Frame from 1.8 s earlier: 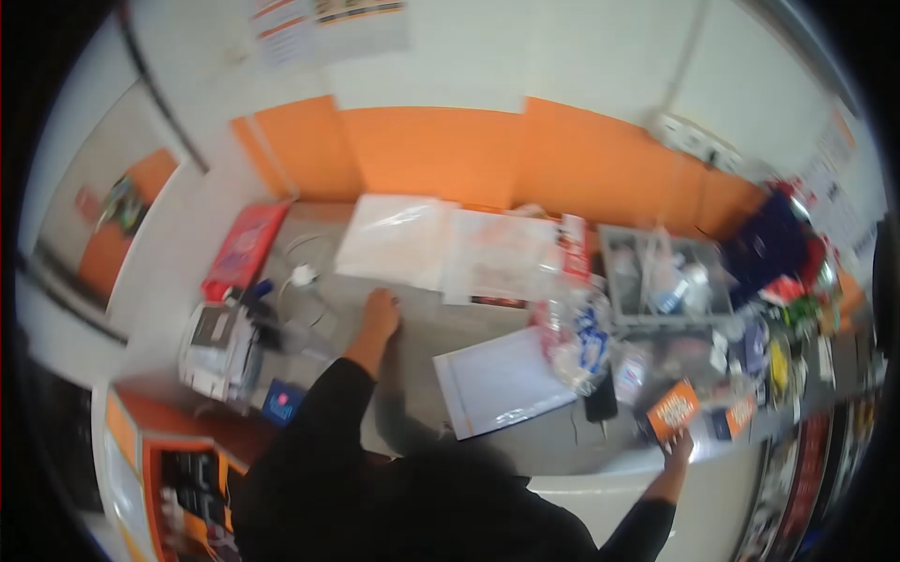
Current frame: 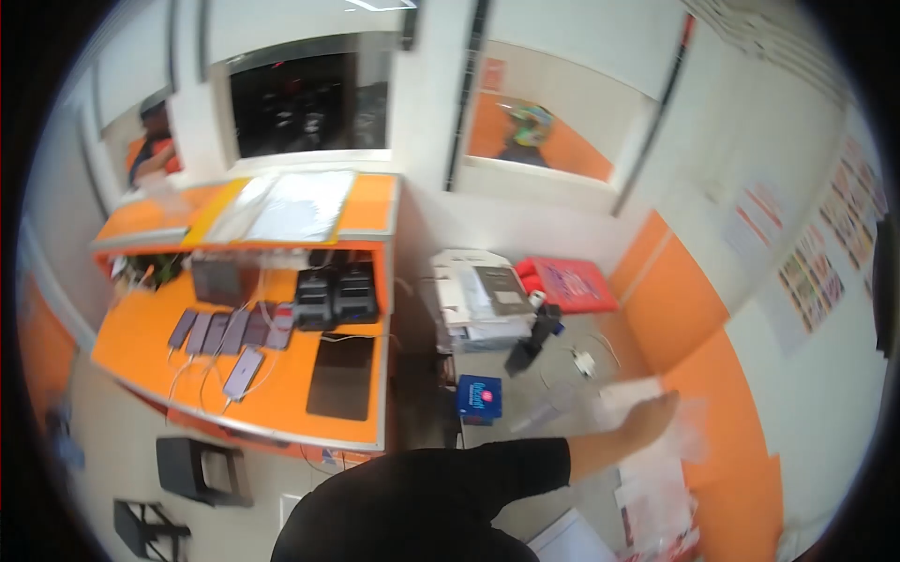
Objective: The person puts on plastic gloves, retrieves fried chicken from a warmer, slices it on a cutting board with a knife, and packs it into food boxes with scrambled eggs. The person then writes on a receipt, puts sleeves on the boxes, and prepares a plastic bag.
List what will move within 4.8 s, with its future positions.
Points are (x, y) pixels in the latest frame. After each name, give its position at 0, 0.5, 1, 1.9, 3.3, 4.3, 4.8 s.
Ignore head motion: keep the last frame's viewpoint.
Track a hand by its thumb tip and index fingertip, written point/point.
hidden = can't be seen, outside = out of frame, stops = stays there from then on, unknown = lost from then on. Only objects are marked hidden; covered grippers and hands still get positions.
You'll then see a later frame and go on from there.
clear plastic bag: hidden (574, 501) (494, 521) (541, 521) (529, 545) (509, 519) (511, 518)

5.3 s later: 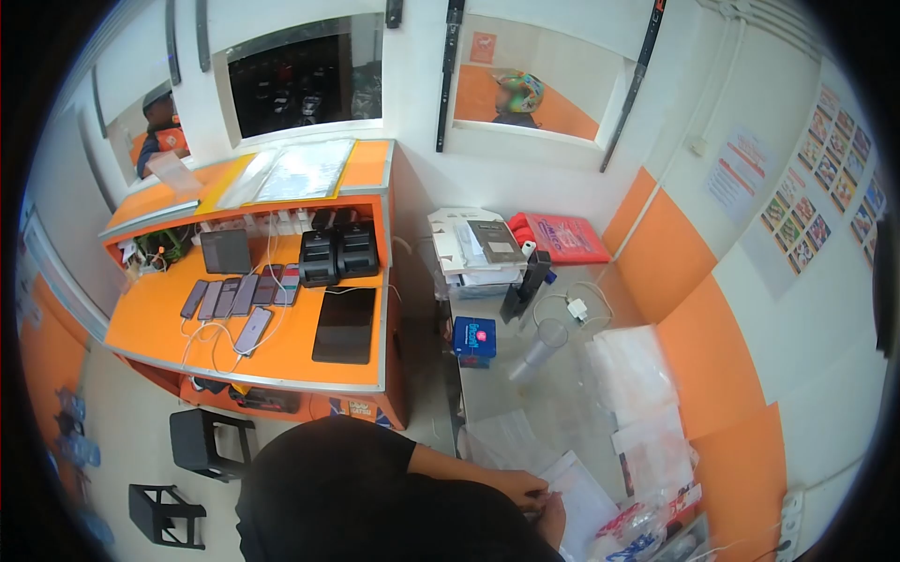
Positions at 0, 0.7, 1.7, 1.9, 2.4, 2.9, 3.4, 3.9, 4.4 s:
clear plastic bag: (512, 452) (553, 496) outside outside outside outside outside outside outside
left hand: (538, 504)/(534, 495) (550, 451)/(549, 447) (638, 552)/(638, 546) outside outside outside outside outside (618, 536)/(618, 530)
right hand: (554, 489)/(542, 495) (583, 522)/(575, 525) outside outside outside outside outside outside outside

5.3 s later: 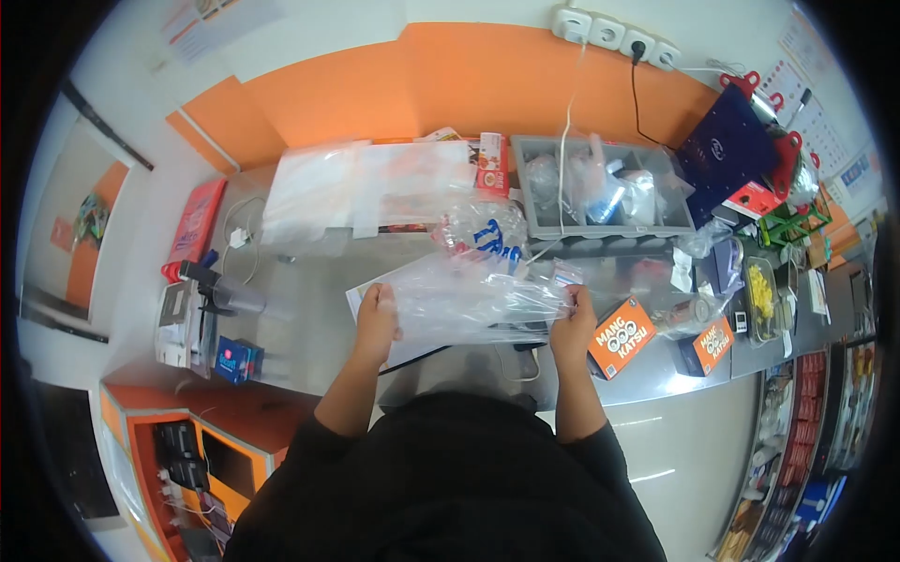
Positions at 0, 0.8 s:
clear plastic bag: (478, 303) (443, 357)
left hand: (390, 288)/(391, 290) (357, 334)/(354, 320)
right hand: (559, 299)/(561, 288) (526, 331)/(528, 307)

